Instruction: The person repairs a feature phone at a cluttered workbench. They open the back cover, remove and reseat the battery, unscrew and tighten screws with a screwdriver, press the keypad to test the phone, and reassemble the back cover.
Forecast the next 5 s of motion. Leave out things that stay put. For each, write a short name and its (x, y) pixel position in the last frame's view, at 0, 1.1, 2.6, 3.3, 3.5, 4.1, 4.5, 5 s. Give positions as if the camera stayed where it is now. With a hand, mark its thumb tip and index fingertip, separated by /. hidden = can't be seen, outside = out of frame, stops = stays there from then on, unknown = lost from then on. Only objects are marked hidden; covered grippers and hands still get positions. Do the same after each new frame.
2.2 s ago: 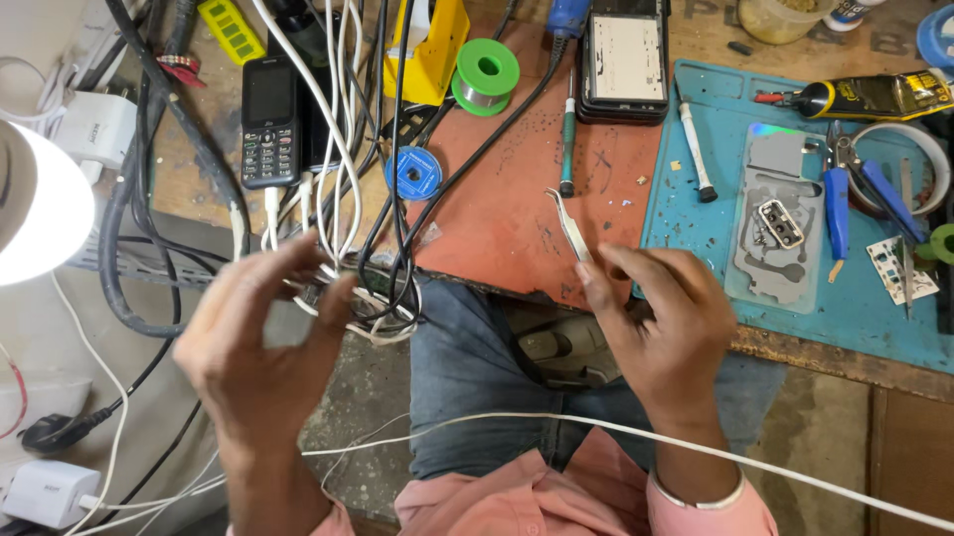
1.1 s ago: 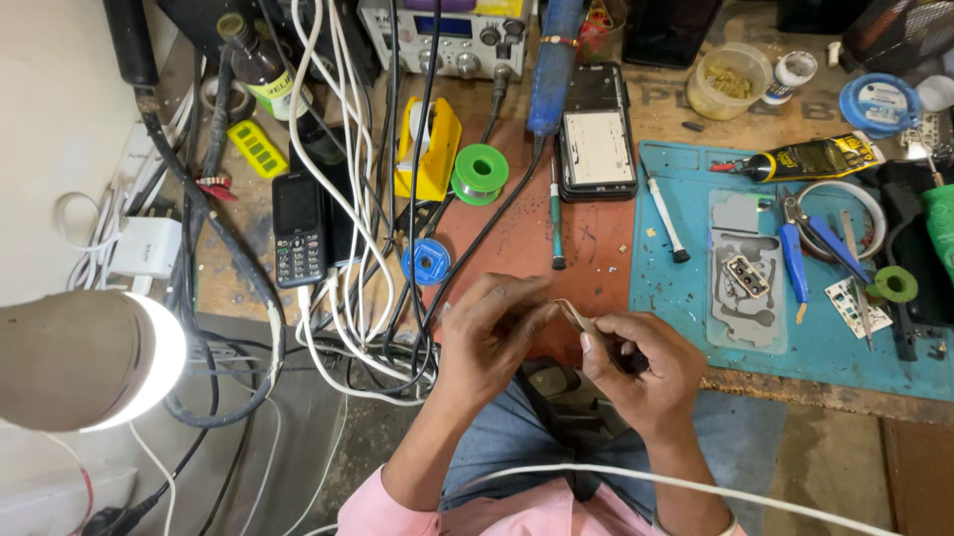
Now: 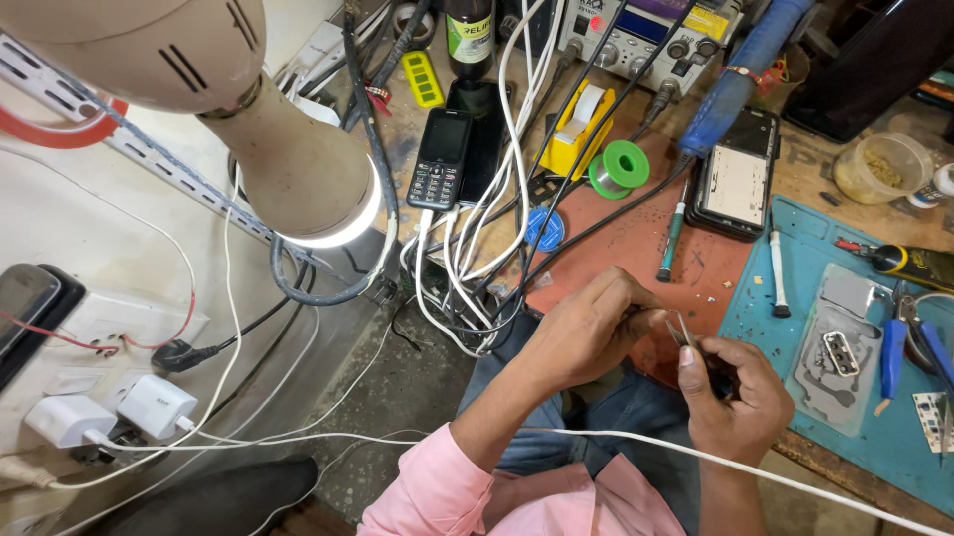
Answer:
black feature phone: (440, 158) (437, 157) (539, 289) (522, 292) (526, 292) (476, 280) (393, 281) (390, 286)
metal tweezers: (687, 342) (646, 299) (632, 289) stops
white charging cable with green tip: (425, 228) hidden (561, 370) (571, 372) (583, 373) (606, 391) (561, 391) (523, 344)
left hand: (660, 323)/(648, 308) (458, 196)/(398, 142) (554, 309)/(544, 254) (539, 301)/(519, 255) (531, 295)/(517, 253) (476, 283)/(467, 253) (426, 265)/(390, 247) (427, 268)/(389, 246)
right hand: (687, 349)/(703, 347) (630, 303)/(650, 288) (558, 373)/(548, 365) (554, 369)/(568, 348) (559, 363)/(575, 346) (554, 375)/(571, 353) (528, 376)/(520, 372) (475, 332)/(488, 316)

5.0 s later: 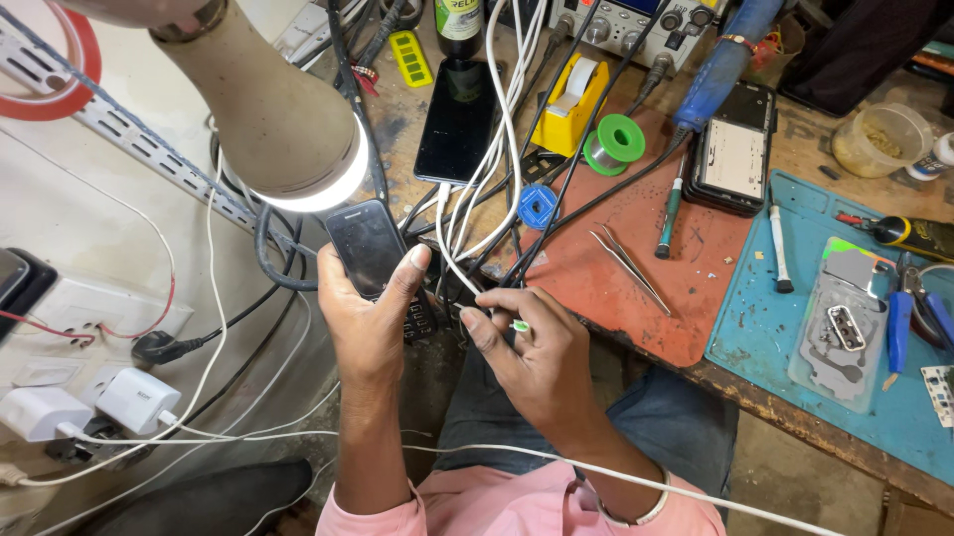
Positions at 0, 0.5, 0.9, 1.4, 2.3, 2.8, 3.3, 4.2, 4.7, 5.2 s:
black feature phone: (380, 268) (348, 268) (363, 268) (490, 243) (437, 265) (403, 253) (406, 248) (420, 244) (440, 246) (426, 257)
white charging cable with green tip: (519, 326) (518, 293) (513, 289) (513, 291) (514, 296) (549, 339) (535, 372) (544, 358) (551, 360) (610, 385)
white charging cable: (444, 198) (438, 189) (440, 185) hidden hidden (485, 296) (487, 315) (500, 315) (511, 318) (480, 351)
left hand: (419, 253)/(379, 232) (396, 250)/(344, 211) (409, 254)/(366, 221) (476, 253)/(472, 193) (403, 263)/(414, 209) (390, 251)/(359, 197) (396, 248)/(342, 201) (417, 248)/(338, 194) (442, 253)/(361, 190) (426, 261)/(359, 193)
right hand: (470, 318)/(483, 303) (416, 198)/(452, 200) (436, 186)/(449, 203) (429, 217)/(456, 221) (414, 205)/(444, 207) (482, 307)/(489, 281) (480, 329)/(493, 300) (510, 315)/(504, 315) (518, 317)/(502, 319) (585, 342)/(546, 338)

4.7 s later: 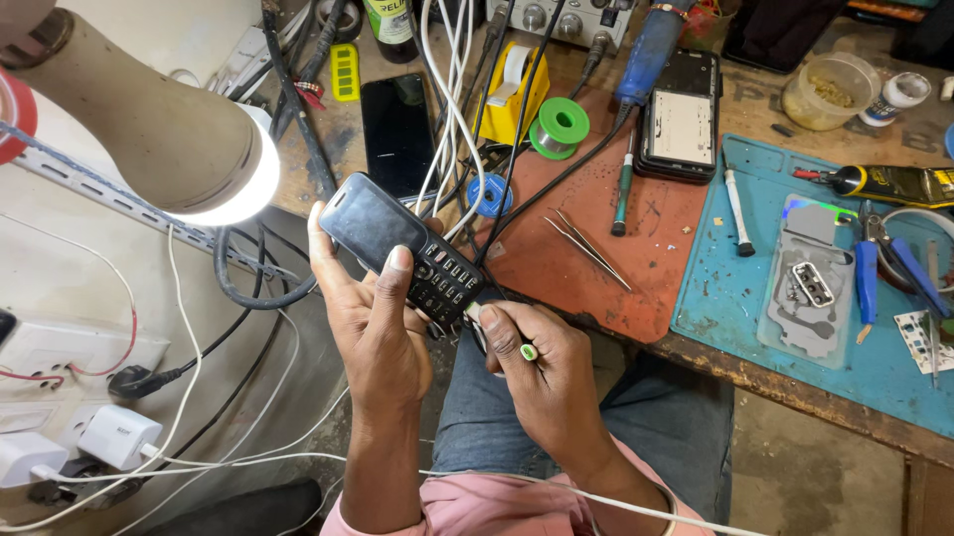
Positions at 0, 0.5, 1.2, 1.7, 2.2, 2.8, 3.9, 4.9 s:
black feature phone: (402, 250) (390, 263) (455, 269) (501, 273) (510, 270) (517, 265) (517, 270) (501, 272)
white charging cable with green tip: (528, 351) (590, 369) (548, 333) hidden hidden hidden hidden hidden
white charging cable: (475, 313) (450, 349) (490, 359) (530, 352) (539, 355) (519, 355) (516, 359) (538, 355)
left hand: (401, 256)/(319, 204) (387, 266)/(318, 207) (460, 276)/(395, 199) (509, 286)/(450, 207) (515, 278)/(459, 197) (524, 272)/(467, 192) (524, 277)/(467, 197) (506, 281)/(445, 202)
right hand: (487, 312)/(475, 316) (558, 329)/(524, 330) (584, 373)/(599, 355) (530, 356)/(518, 351) (539, 358)/(529, 355) (546, 351)/(531, 351) (549, 357)/(535, 357) (550, 366)/(539, 353)

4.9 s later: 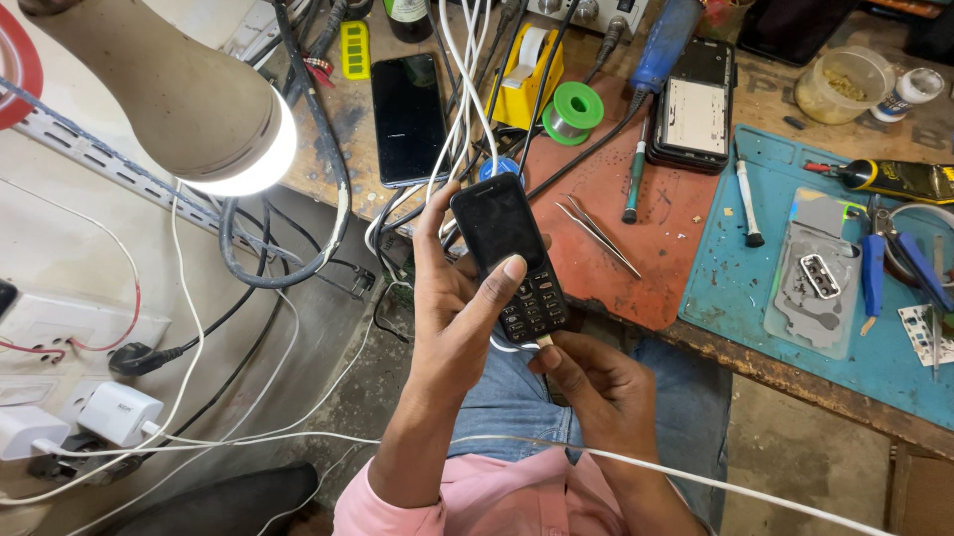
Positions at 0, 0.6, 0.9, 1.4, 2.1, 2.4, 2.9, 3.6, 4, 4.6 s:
black feature phone: (510, 258) (371, 218) (467, 253) (534, 261) (563, 281) (532, 274) (534, 251) (570, 262) (546, 248) (533, 252)
black phone back cover: hidden hidden hidden hidden (568, 273) (579, 254) (632, 191) stops
blue and white phone battery: hidden hidden hidden hidden hidden (542, 272) (540, 257) (570, 276) (688, 192) (600, 196)
white charging cable: (543, 342) (535, 367) (551, 395) stops
left hand: (516, 266)/(455, 185) (399, 227)/(304, 167) (482, 265)/(408, 189) (555, 292)/(512, 186) (562, 262)/(580, 227) (465, 223)/(550, 203) (470, 202)/(552, 185) (545, 210)/(599, 228) (494, 193)/(572, 189) (474, 201)/(559, 190)
right hand: (553, 354)/(542, 341) (536, 380)/(528, 371) (530, 375)/(528, 346) (574, 351)/(574, 307) (558, 346)/(620, 282) (605, 322)/(617, 308) (638, 254)/(654, 198) (554, 341)/(601, 183) (692, 198)/(716, 192) (615, 270)/(627, 248)

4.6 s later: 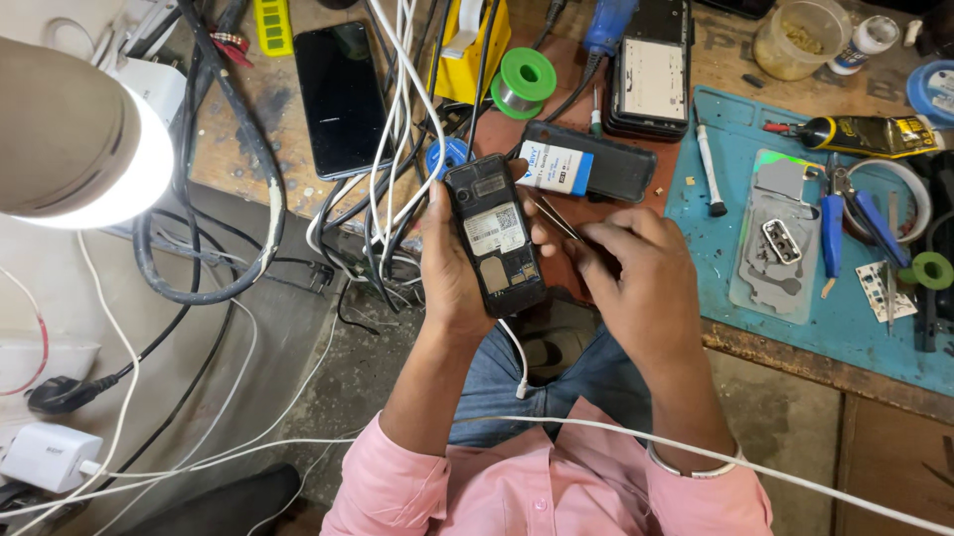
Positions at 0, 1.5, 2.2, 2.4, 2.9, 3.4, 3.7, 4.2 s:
black feature phone: (495, 235) (521, 275) (535, 266) (540, 264) (538, 260) (543, 261) (542, 256) (544, 248)
green screwdriver: (596, 119) (767, 181) (685, 251) (676, 252) (657, 238) (660, 227) (671, 214) (666, 216)
left hand: (427, 186)/(517, 166) (511, 319)/(484, 219) (505, 296)/(478, 210) (549, 317)/(524, 233) (604, 326)/(583, 268) (609, 321)/(587, 262) (610, 319)/(589, 255) (609, 313)/(592, 246)
right hand: (581, 247)/(591, 223) (789, 189)/(823, 168) (706, 265)/(757, 248) (691, 267)/(733, 236) (661, 266)/(719, 218) (649, 252)/(717, 200) (655, 240)/(722, 186) (636, 241)/(719, 185)

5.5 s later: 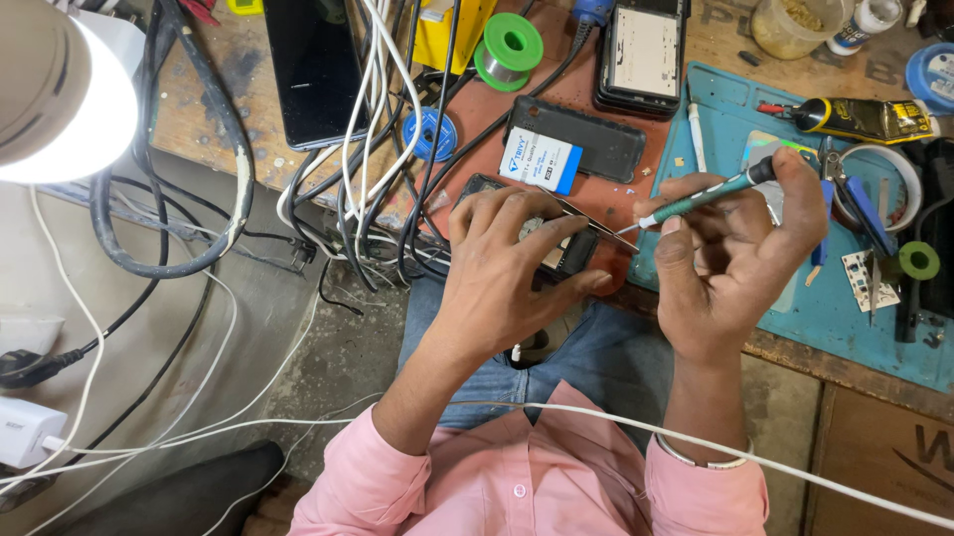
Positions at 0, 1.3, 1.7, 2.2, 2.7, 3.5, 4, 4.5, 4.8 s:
green screwdriver: (701, 197) (651, 140) (730, 259) (674, 258) (656, 260) (623, 257) (626, 250) (627, 251) (653, 238)
left hand: (605, 285)/(585, 221) (595, 289)/(572, 213) (606, 314)/(593, 268) (572, 285)/(554, 260) (573, 283)/(554, 258) (573, 282)/(554, 260) (587, 292)/(590, 261) (595, 286)/(587, 263) (601, 287)/(593, 252)
right hand: (670, 230)/(777, 177) (634, 153)/(697, 65) (717, 263)/(717, 247) (653, 267)/(769, 233) (631, 270)/(725, 242) (608, 274)/(673, 221) (611, 269)/(663, 222) (600, 280)/(677, 215) (623, 265)/(701, 205)

